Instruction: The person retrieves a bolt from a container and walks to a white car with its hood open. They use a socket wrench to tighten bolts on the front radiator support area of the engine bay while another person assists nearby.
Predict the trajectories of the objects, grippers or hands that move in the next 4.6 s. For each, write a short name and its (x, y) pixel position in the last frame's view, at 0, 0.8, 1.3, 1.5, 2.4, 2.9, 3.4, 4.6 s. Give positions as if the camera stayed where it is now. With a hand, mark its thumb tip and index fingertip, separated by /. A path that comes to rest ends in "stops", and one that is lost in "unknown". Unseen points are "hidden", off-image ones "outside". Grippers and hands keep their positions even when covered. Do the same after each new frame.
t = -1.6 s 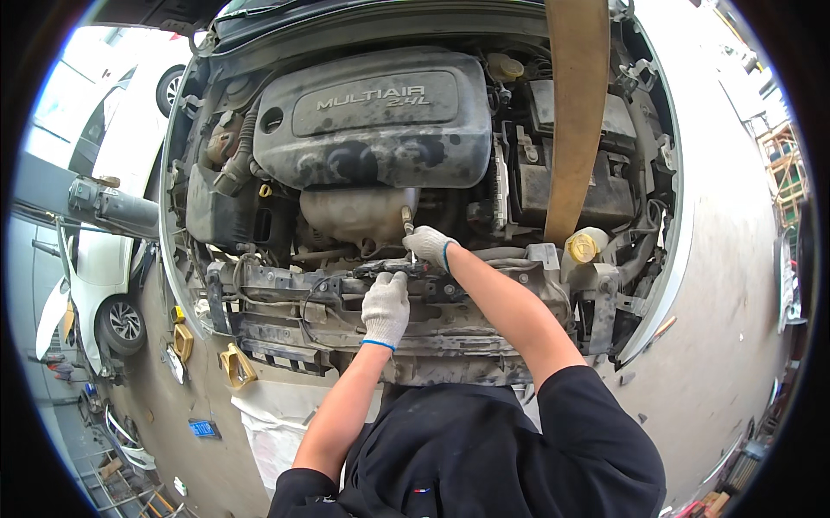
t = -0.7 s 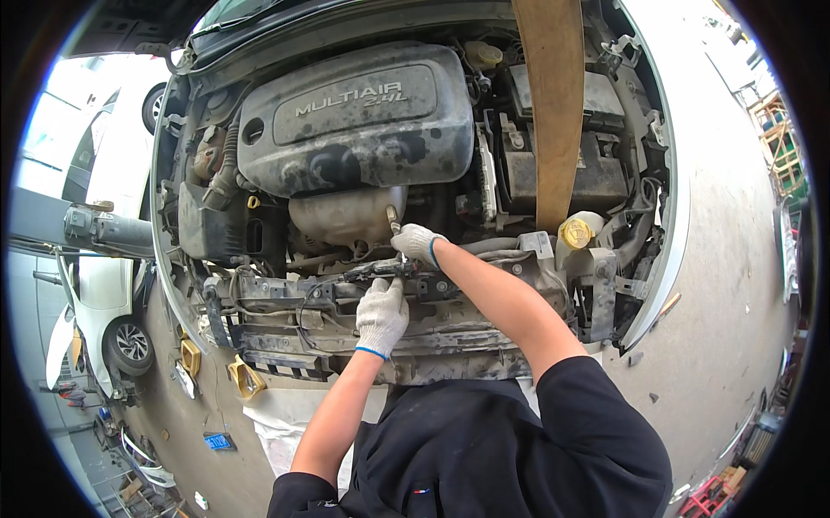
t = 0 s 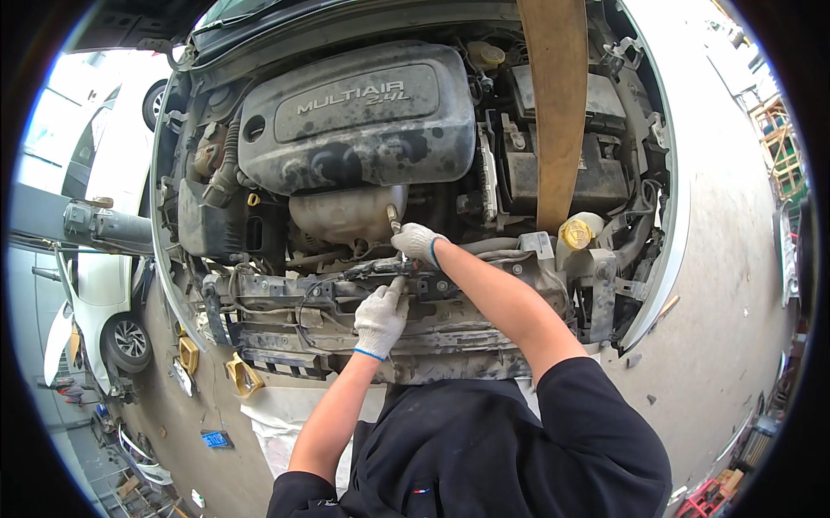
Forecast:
ratchet socket wrench: (396, 227) (402, 226) (403, 225) (405, 222) (400, 225) (398, 225) (406, 225) (396, 246)
left hand: (403, 298)/(401, 280) (304, 339)/(297, 322) (360, 346)/(361, 332) (374, 349)/(374, 334) (419, 312)/(403, 282) (413, 299)/(398, 280) (403, 294)/(398, 286) (403, 297)/(405, 281)
right hand: (400, 245)/(399, 249) (403, 239)/(406, 248) (404, 238)/(407, 247) (402, 239)/(406, 244) (400, 243)/(402, 248) (398, 244)/(401, 249) (402, 242)/(409, 247) (408, 268)/(409, 266)

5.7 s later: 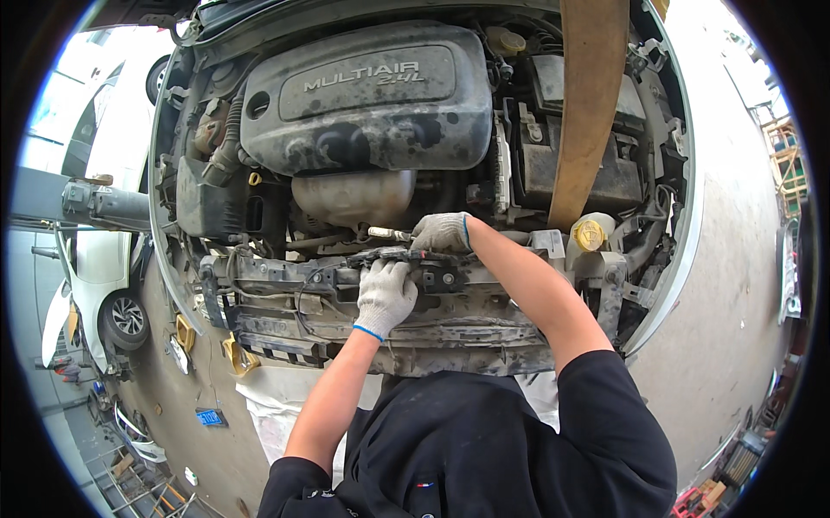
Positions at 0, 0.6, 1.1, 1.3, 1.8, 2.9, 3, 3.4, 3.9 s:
left hand: (408, 282)/(406, 271) (406, 280)/(400, 273) (403, 279)/(398, 273) (399, 276)/(398, 270) (377, 266)/(377, 249) (382, 268)/(381, 251) stops

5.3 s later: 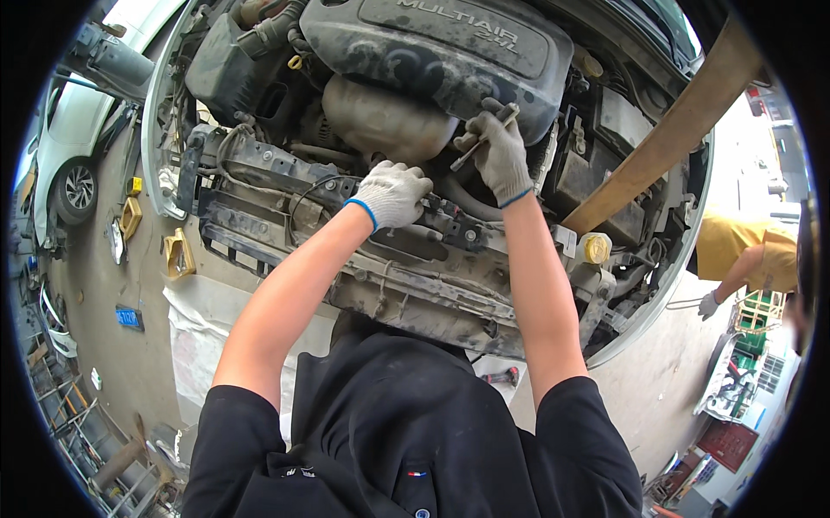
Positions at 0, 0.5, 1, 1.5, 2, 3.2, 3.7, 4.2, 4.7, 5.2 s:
ratchet socket wrench: (482, 140) (466, 158) (470, 155) (467, 157) (463, 162) (458, 156) (463, 160) stops
left hand: (414, 204)/(423, 189) (433, 196)/(437, 191) (451, 188)/(441, 180) (451, 193)/(448, 187) (449, 198)/(446, 193) (449, 202)/(445, 193) (450, 202)/(444, 196) (410, 214)/(419, 192) (404, 201)/(421, 192) (405, 200)/(421, 193)
right hand: (483, 116)/(479, 110) (466, 130)/(460, 142) (460, 137)/(454, 149) (463, 135)/(464, 131) (464, 141)/(467, 135) (454, 132)/(455, 136) (455, 133)/(463, 136) (458, 138)/(458, 139) (468, 140)/(463, 133) (461, 144)/(463, 139)

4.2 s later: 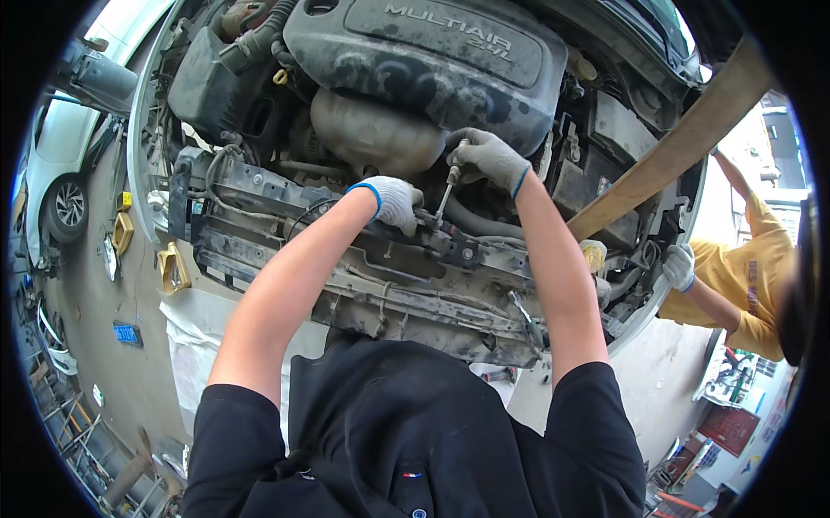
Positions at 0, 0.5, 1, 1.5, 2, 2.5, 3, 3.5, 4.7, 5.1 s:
ratchet socket wrench: (454, 175) (458, 177) (456, 178) (453, 177) (451, 173) (452, 176) (453, 173) (455, 157) (410, 162) (400, 154)
left hand: (405, 233)/(413, 207) (398, 218)/(415, 207) (399, 218)/(415, 207) (398, 216)/(414, 207) (398, 218)/(414, 207) (402, 224)/(411, 203) (311, 224)/(312, 213) (329, 261)/(328, 254) (280, 233)/(288, 225) (286, 212)/(292, 214)
right hand: (451, 152)/(450, 152) (461, 153)/(455, 145) (454, 157)/(456, 151) (456, 151)/(453, 139) (448, 152)/(448, 153) (449, 149)/(450, 152) (446, 154)/(458, 146) (461, 124)/(478, 115) (404, 132)/(425, 130) (395, 134)/(395, 131)

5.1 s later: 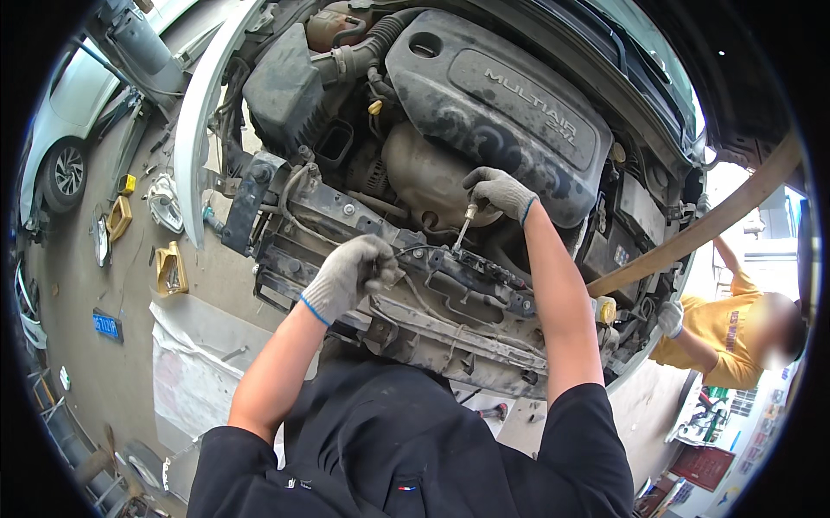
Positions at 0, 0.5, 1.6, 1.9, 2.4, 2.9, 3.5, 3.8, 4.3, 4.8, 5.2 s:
ratchet socket wrench: (472, 210) (472, 212) (477, 209) (477, 211) (465, 206) (473, 208) (473, 217) (475, 214) (480, 216) (499, 191) (529, 245)
left hand: (382, 250)/(389, 253) (472, 223)/(469, 224) (483, 220)/(470, 211) (476, 221)/(468, 220) (476, 217)/(468, 214) (477, 220)/(468, 222) (457, 252)/(454, 252) stops
right hand: (473, 191)/(469, 187) (468, 183)/(475, 186) (476, 198)/(484, 194) (472, 191)/(480, 191) (462, 190)/(477, 193) (476, 195)/(477, 190) (480, 193)/(481, 191) (476, 190)/(480, 189) (480, 196)/(485, 190) (509, 165)/(505, 154) (510, 206)/(504, 201)

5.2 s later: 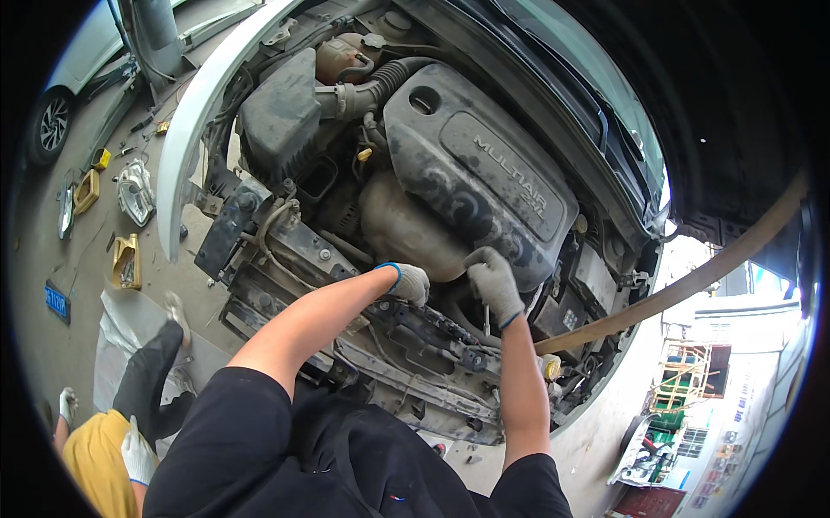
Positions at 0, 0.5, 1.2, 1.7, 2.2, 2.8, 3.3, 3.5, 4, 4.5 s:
ratchet socket wrench: (486, 306) (432, 309) (432, 308) (428, 307) (427, 306) (435, 291) (430, 293) (426, 298) (423, 294) (432, 293)
left hand: (413, 307)/(418, 305) (413, 305)/(413, 302) (412, 302)/(414, 300) (414, 304)/(414, 300) (413, 304)/(416, 302) (433, 283)/(436, 280) (403, 290)/(408, 284) (393, 296)/(399, 297) (398, 303)/(396, 296) (369, 293)/(367, 288)
right hand: (473, 268)/(468, 263) (433, 317)/(439, 302) (432, 316)/(438, 303) (432, 316)/(438, 304) (431, 317)/(435, 308) (436, 303)/(444, 289) (443, 308)/(442, 301) (431, 318)/(437, 312) (425, 311)/(433, 312) (444, 302)/(441, 296)

